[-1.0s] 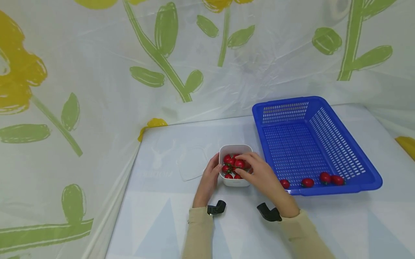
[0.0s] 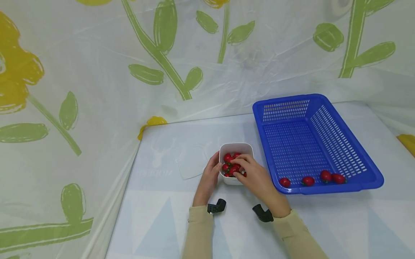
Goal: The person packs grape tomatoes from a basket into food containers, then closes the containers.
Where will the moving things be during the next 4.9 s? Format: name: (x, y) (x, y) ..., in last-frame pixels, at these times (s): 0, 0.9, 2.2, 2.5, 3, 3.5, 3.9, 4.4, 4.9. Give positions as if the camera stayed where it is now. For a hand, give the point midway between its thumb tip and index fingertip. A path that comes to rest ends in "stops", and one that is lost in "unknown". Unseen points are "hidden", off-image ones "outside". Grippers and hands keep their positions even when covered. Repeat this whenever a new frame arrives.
red grape tomato: (285, 182) (285, 182) (285, 182) (285, 182) (285, 184) (286, 182) (288, 178) (290, 169) (281, 160)
right hand: (231, 169) (235, 173) (292, 176) (291, 181) (286, 187) (285, 188) (287, 183) (287, 174) (276, 164)

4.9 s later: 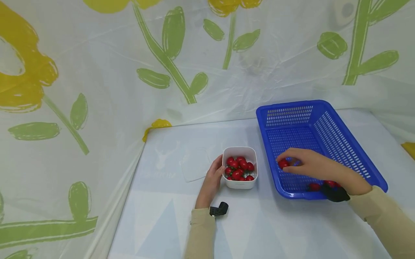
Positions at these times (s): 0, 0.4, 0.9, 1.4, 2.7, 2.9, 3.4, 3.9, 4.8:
red grape tomato: (283, 164) (269, 163) (257, 163) (247, 164) (247, 167) (248, 167) (247, 171) stops
right hand: (279, 167) (267, 164) (253, 164) (243, 166) (244, 168) (242, 169) (247, 173) (273, 176) (306, 181)

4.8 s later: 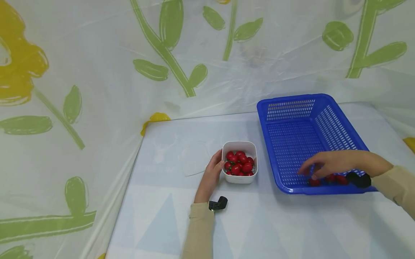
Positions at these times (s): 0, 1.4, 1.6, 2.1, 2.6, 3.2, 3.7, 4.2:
red grape tomato: (314, 181) (305, 171) (302, 165) (299, 166) (282, 160) (262, 152) (252, 144) (251, 145)
right hand: (306, 177) (302, 177) (298, 171) (296, 168) (279, 159) (259, 151) (248, 143) (247, 146)

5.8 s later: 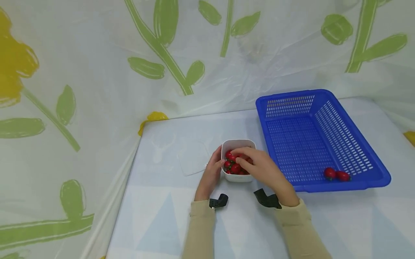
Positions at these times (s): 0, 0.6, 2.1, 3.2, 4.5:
red grape tomato: (329, 173) (329, 173) (329, 173) (321, 177) (292, 152)
right hand: (234, 157) (242, 167) (322, 169) (321, 182) (290, 155)

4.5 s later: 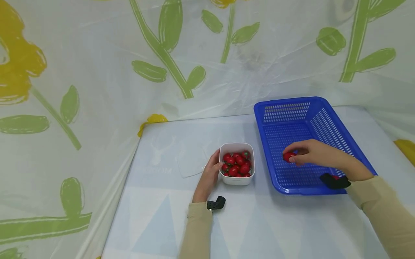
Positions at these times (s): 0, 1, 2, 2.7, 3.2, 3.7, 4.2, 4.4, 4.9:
red grape tomato: (289, 156) (242, 147) (233, 152) stops
right hand: (286, 159) (240, 148) (232, 152) (235, 159) (266, 169) (299, 170) (315, 175) (319, 179) (324, 183)

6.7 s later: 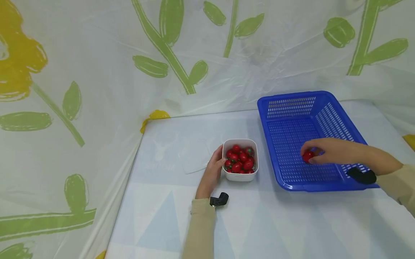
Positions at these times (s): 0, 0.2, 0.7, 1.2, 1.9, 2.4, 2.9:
red grape tomato: (309, 156) (299, 153) (271, 148) (241, 158) (232, 163) (229, 165) (225, 166)
left hand: (224, 153) (224, 152) (224, 152) (223, 152) (224, 151) (223, 152) (210, 148)
right hand: (305, 161) (295, 157) (267, 151) (238, 158) (231, 163) stops

